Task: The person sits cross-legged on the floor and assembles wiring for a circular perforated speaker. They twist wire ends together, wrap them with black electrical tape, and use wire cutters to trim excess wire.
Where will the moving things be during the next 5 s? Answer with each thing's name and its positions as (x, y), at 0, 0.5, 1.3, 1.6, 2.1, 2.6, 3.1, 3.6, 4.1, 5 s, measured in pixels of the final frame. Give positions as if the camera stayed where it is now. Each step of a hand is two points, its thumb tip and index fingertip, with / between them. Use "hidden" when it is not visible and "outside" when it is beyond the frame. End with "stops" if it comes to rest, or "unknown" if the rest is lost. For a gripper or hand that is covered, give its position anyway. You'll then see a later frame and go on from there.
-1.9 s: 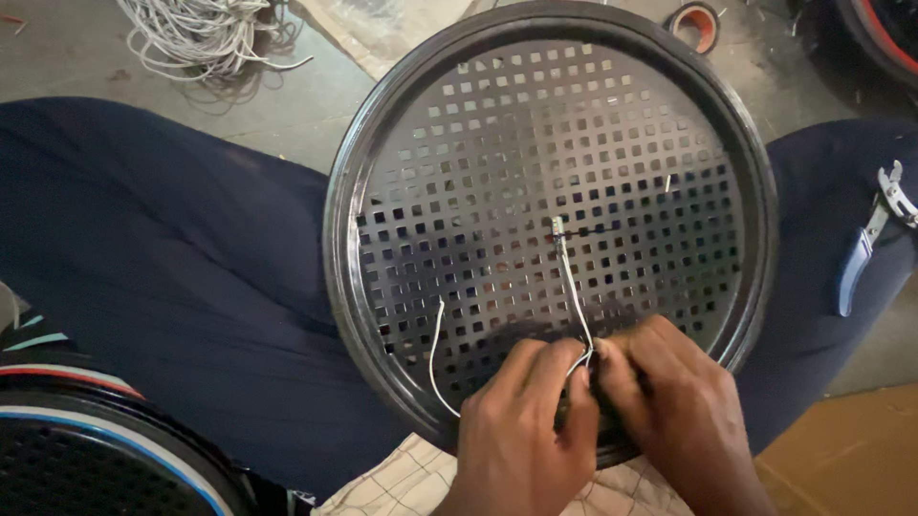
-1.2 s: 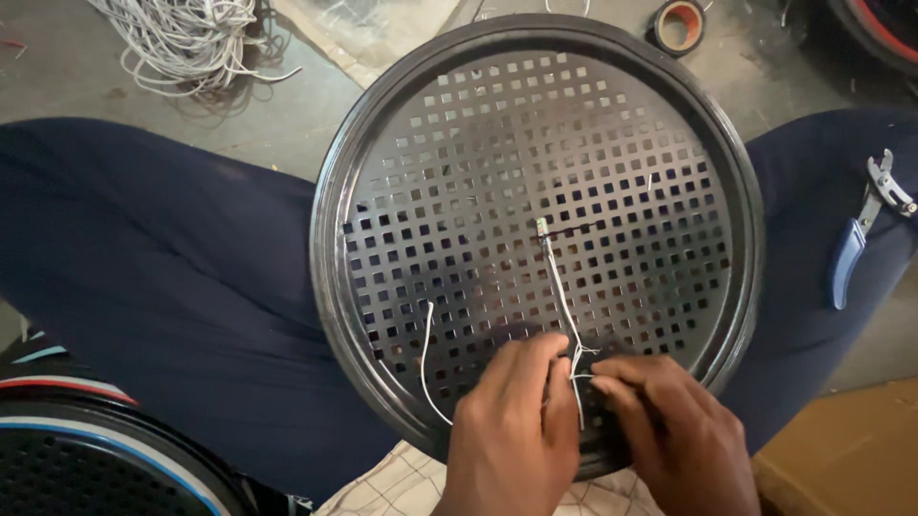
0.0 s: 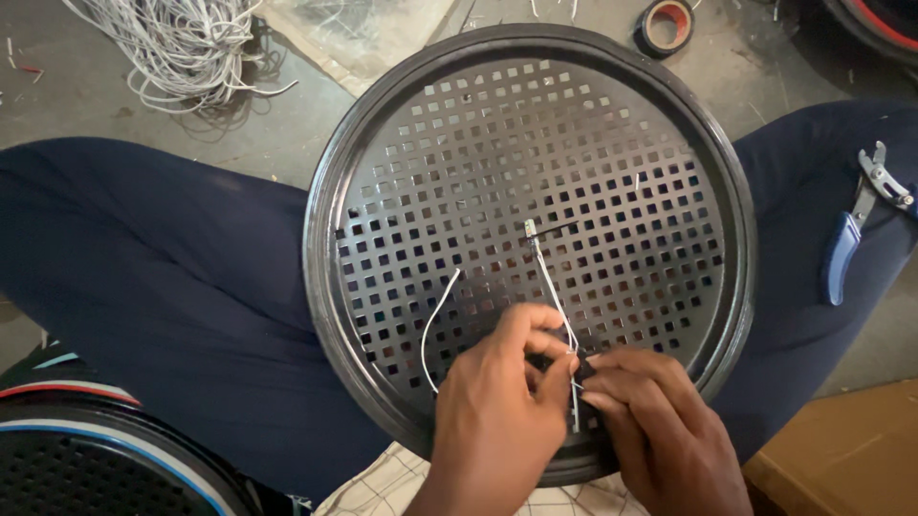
left hand: (568, 366)/(551, 320) (558, 371)/(542, 307) (569, 353)/(551, 336) (573, 347)/(560, 341) (568, 356)/(533, 313) (568, 372)/(539, 324) (566, 365)/(534, 318) (565, 363)/(530, 320) (565, 358)/(524, 331) (561, 358)/(529, 326)
right hand: (601, 400)/(599, 382) (608, 406)/(589, 377) (606, 382)/(603, 362) (613, 388)/(610, 372) (617, 392)/(597, 365) (601, 372)/(591, 354) (590, 361)/(586, 343) (584, 358)/(590, 341) (587, 360)/(598, 382) (584, 373)/(585, 366)

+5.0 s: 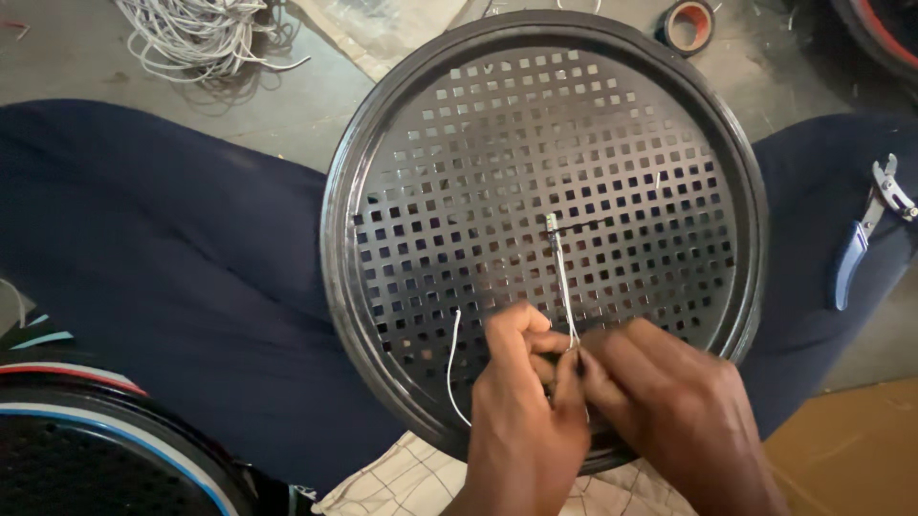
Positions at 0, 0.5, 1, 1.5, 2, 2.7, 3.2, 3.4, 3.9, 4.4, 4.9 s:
right hand: (590, 370)/(592, 364) (621, 367)/(620, 337) (604, 362)/(621, 342) (597, 376)/(609, 363) (609, 389)/(598, 344) (620, 387)/(603, 339) (610, 343)/(627, 353) (615, 389)/(599, 342) (615, 361)/(620, 354) (603, 354)/(612, 352) (597, 368)/(600, 349)

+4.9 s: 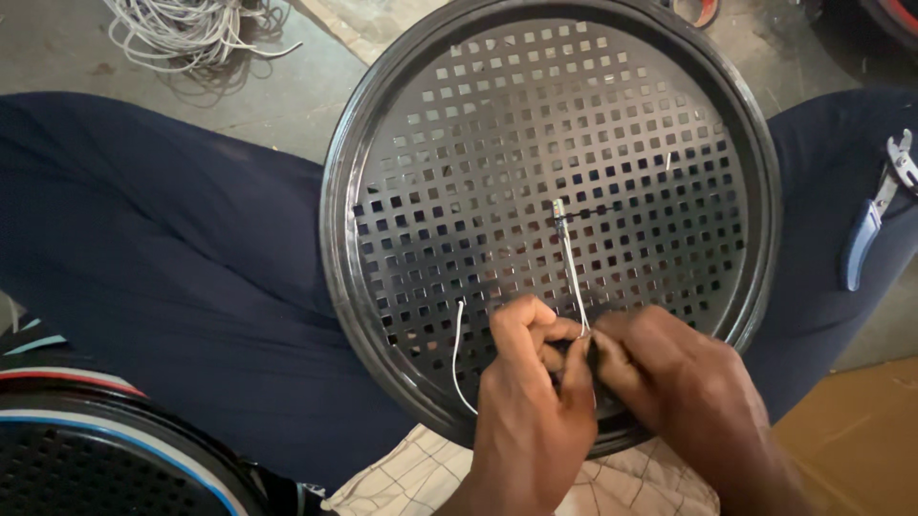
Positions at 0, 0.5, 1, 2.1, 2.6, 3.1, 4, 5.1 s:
white wires with connector: (585, 327) (587, 325) (585, 328) (584, 325) (593, 328) (591, 335) (588, 334) (571, 338)
left hand: (579, 345)/(546, 316) (582, 345)/(544, 314) (583, 337)/(534, 306) (573, 334)/(534, 307) (580, 334)/(532, 305) (582, 332)/(532, 303) (581, 334)/(533, 301) (551, 355)/(525, 329)
right hand: (606, 357)/(609, 337) (615, 350)/(613, 332) (602, 338)/(596, 338) (601, 344)/(592, 342) (587, 383)/(591, 365) (621, 427)/(612, 406) (712, 446)/(719, 429) (665, 265)/(675, 255)

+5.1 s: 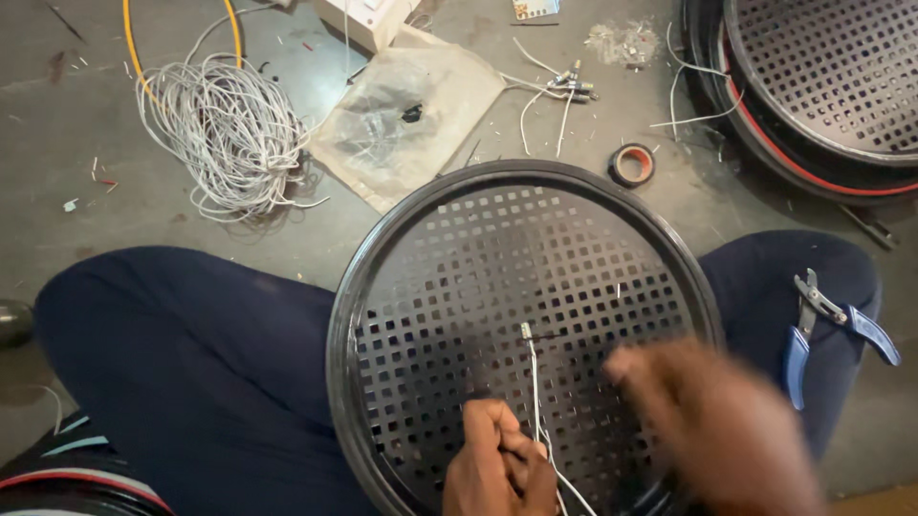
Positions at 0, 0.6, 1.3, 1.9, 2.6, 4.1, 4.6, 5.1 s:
white wires with connector: (542, 437) (548, 460) (562, 426) stops
black electrical tape roll with red core: (631, 165) (638, 163) (540, 409) (553, 416) (544, 426) hidden (589, 494) (849, 353)
strip of black tape: hidden hidden hidden hidden hidden hidden (659, 487) (910, 373)
left hand: (532, 454)/(508, 429) (531, 437)/(496, 406) (556, 442)/(543, 424) (584, 464)/(559, 409) (581, 467)/(559, 434) outside/(611, 492) (582, 489)/(537, 409) (399, 234)/(364, 199)
right hand: (619, 372)/(633, 362) (629, 179)/(635, 156) (599, 390)/(580, 366) (582, 402)/(587, 394) (637, 368)/(623, 346) (765, 434)/(793, 390) (649, 498)/(718, 458) (823, 368)/(901, 375)

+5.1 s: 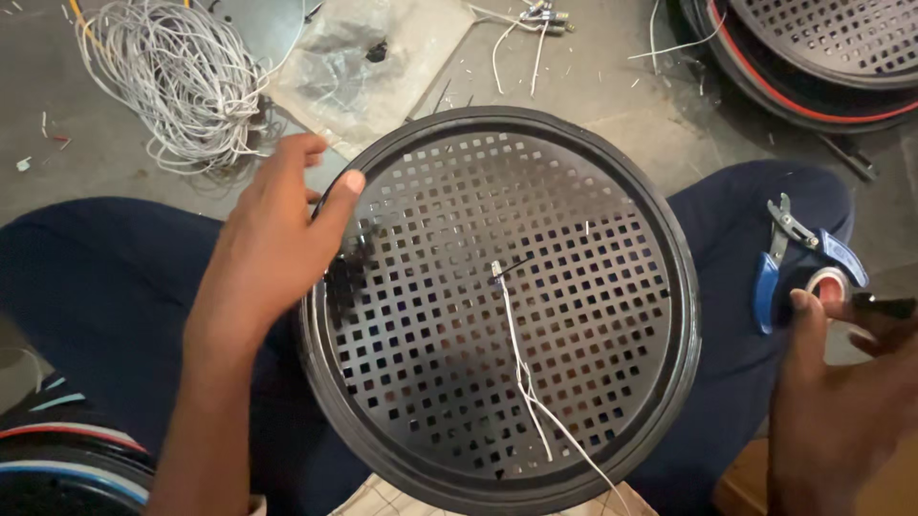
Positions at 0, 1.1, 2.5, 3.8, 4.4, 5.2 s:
round black perforated speaker grille: (499, 311) (478, 327) (470, 320) stops
white wires with connector: (525, 383) (564, 357) (557, 358) (551, 349) (530, 349) (521, 356)
strip of black tape: (882, 308) (608, 340) (604, 337) (610, 329) (586, 339) (571, 333)
left hand: (352, 183)/(314, 148) (315, 375)/(279, 378) (569, 370)/(550, 377) (548, 345)/(546, 347) (542, 342)/(541, 345) (548, 351)/(541, 360)
right hand: (796, 308)/(873, 311) (577, 376)/(616, 333) (574, 375)/(613, 335) (590, 363)/(619, 327) (584, 358)/(595, 337) (570, 358)/(590, 321)

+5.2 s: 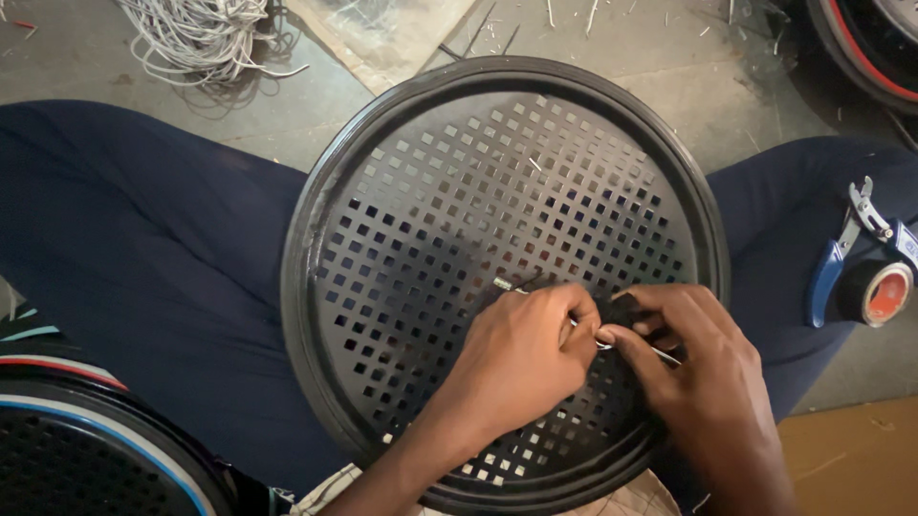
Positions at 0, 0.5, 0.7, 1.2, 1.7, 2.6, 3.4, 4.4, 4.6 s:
white wires with connector: (601, 341) (599, 336) (600, 332) (593, 326) (596, 328) (597, 335) (608, 335) (620, 339) (621, 340)
strip of black tape: (617, 310) (614, 310) (618, 305) (607, 310) (599, 321) (601, 339) (620, 327) stops
left hand: (593, 327)/(581, 336) (588, 319)/(584, 322) (587, 324)/(582, 325) (590, 330)/(579, 319) (592, 329)/(576, 324) (593, 341)/(583, 324) (601, 331)/(598, 325) (616, 330)/(599, 336) (619, 333)/(600, 337)
right hand: (610, 336)/(635, 298) (611, 333)/(677, 253) (620, 335)/(626, 317) (604, 339)/(620, 326) (605, 341)/(617, 322) (594, 367)/(611, 331) (632, 359)/(637, 336) (643, 335)/(646, 320) (640, 337)/(646, 320)

